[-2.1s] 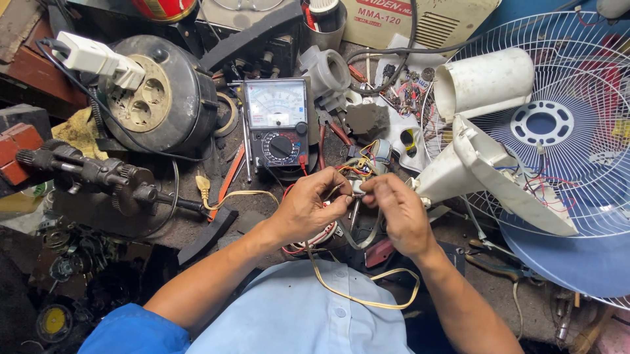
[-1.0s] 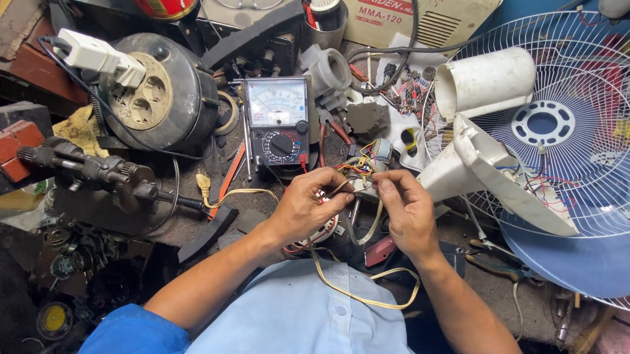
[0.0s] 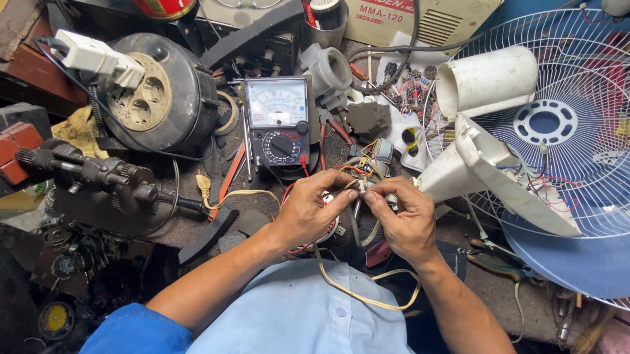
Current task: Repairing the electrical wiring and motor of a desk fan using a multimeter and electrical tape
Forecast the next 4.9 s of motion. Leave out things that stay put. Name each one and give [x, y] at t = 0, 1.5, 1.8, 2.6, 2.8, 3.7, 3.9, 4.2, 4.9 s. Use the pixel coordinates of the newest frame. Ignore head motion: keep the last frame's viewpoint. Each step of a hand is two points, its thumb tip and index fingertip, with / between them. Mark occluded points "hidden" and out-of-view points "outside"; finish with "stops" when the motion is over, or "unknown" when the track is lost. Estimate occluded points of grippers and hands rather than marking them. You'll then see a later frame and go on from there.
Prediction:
grey sleeved cable: [370, 238] [367, 237] [366, 238] [356, 235] [362, 235] stops
left hand: [353, 191]/[358, 186] [358, 200]/[361, 193] [361, 202]/[366, 197] [329, 182]/[328, 180] [350, 197]/[337, 177] [347, 193]/[350, 191] [349, 195]/[352, 193] [353, 196]/[354, 195] [350, 196]/[350, 188]
right hand: [368, 192]/[369, 190] [370, 198]/[367, 191] [368, 196]/[366, 193] [367, 199]/[369, 204] [363, 200]/[361, 202] [390, 171]/[385, 173] [367, 194]/[369, 169] [366, 183]/[364, 182] [362, 195]/[363, 189]

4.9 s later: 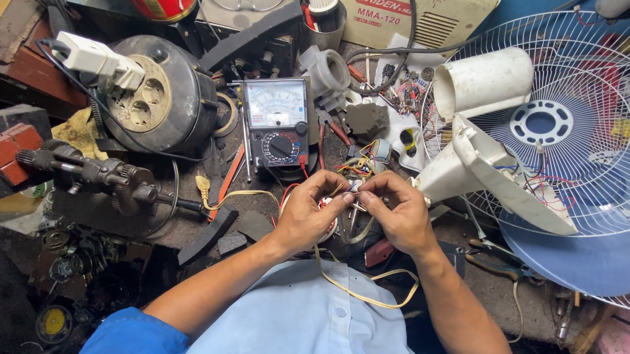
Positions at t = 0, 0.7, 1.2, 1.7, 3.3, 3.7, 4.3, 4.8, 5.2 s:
cream power cord with plug: [332, 281] [332, 281] [330, 282] [329, 282] [312, 253] stops
grey sleeved cable: [363, 233] [363, 234] [363, 235] [363, 232] [419, 216] [419, 216] [309, 227] [301, 219] [299, 221]

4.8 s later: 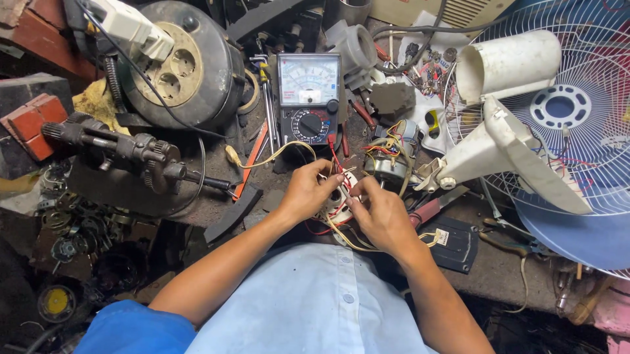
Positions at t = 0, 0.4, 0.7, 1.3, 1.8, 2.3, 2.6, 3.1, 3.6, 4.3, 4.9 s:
grey sleeved cable: [350, 199] [351, 200] [349, 203] [375, 211] [376, 210] [360, 200] [352, 194] [362, 199] [363, 201] [401, 199] [401, 199]
left hand: [341, 179]/[340, 174] [337, 175]/[337, 174] [338, 175]/[339, 176] [349, 174]/[348, 176] [341, 167]/[340, 167] [316, 160]/[321, 157] [328, 170]/[326, 156] [352, 171]/[355, 169] [347, 174]/[348, 172] [359, 158]/[373, 141] [381, 155]/[391, 135]
right hand: [351, 203]/[355, 194] [355, 178]/[355, 177] [358, 193]/[361, 198] [371, 173]/[373, 173] [390, 151]/[393, 144] [362, 208]/[364, 204] [351, 220]/[353, 212] [363, 178]/[364, 163] [366, 174]/[366, 171] [447, 190]/[447, 181] [408, 159]/[409, 146]

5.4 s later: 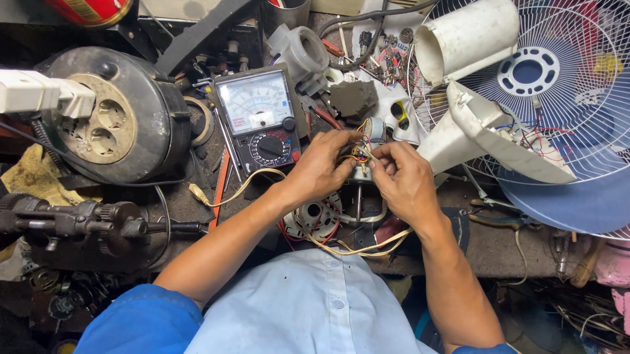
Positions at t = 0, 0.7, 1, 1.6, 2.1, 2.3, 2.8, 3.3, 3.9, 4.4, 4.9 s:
grey sleeved cable: [377, 216] [342, 222] [306, 227] [337, 242] [337, 242] [337, 242] [337, 242] [337, 242] [337, 242] [337, 245] [327, 243]
left hand: [357, 162]/[365, 136] [340, 174]/[341, 163] [321, 164]/[332, 155] [372, 171]/[366, 147] [343, 173]/[354, 160] [358, 186]/[378, 155] [357, 183]/[360, 150] [359, 188]/[349, 184] [360, 201]/[355, 194] [384, 181]/[395, 161] [381, 192]/[381, 185]
right hand: [372, 163]/[373, 156] [357, 201]/[354, 189] [354, 174]/[367, 167] [404, 175]/[409, 176] [429, 194]/[439, 198] [426, 197]/[435, 201] [411, 188]/[422, 196] [462, 177]/[476, 168] [426, 173]/[435, 159] [388, 174]/[396, 165] [387, 189]/[388, 181]

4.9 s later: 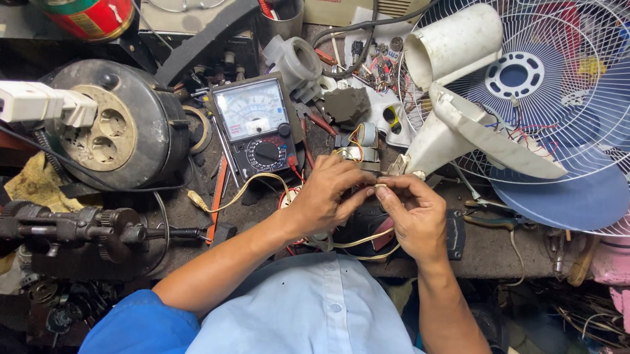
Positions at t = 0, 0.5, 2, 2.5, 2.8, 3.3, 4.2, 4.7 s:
grey sleeved cable: [321, 242] [335, 243] [348, 211] [352, 206] [352, 206] [351, 217] [353, 223] [356, 225]
left hand: [373, 192]/[373, 185] [369, 191]/[366, 192] [346, 162]/[348, 160] [329, 185]/[336, 172] [352, 191]/[352, 186] [355, 187]/[342, 172] [361, 171]/[365, 168] [373, 175]/[377, 172]
right hand: [379, 189]/[380, 181] [377, 191]/[378, 188] [376, 192]/[384, 185] [406, 179]/[397, 173] [374, 186]/[380, 168] [363, 184]/[370, 184] [371, 181]/[365, 177] [382, 174]/[384, 170]

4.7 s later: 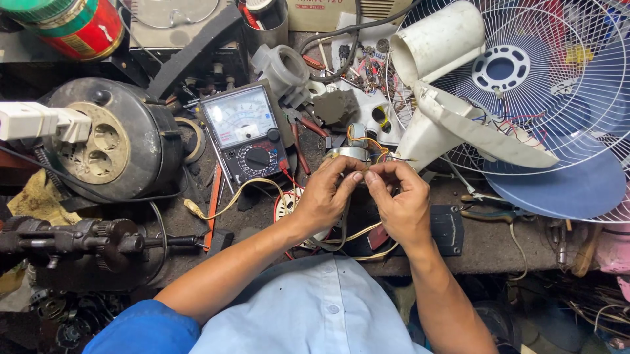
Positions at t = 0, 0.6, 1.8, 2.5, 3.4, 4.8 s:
grey sleeved cable: [345, 224] [343, 225] [340, 226] [342, 224] [341, 229] [312, 238]
left hand: [359, 173]/[363, 171] [365, 177]/[368, 174] [356, 172]/[359, 169] [356, 174]/[360, 170] [360, 186]/[359, 180] [241, 142]/[205, 132]
right hand: [369, 173]/[371, 169] [364, 173]/[370, 171] [385, 168]/[380, 171] [442, 172]/[427, 155] [364, 182]/[364, 182] [259, 170]/[268, 132]

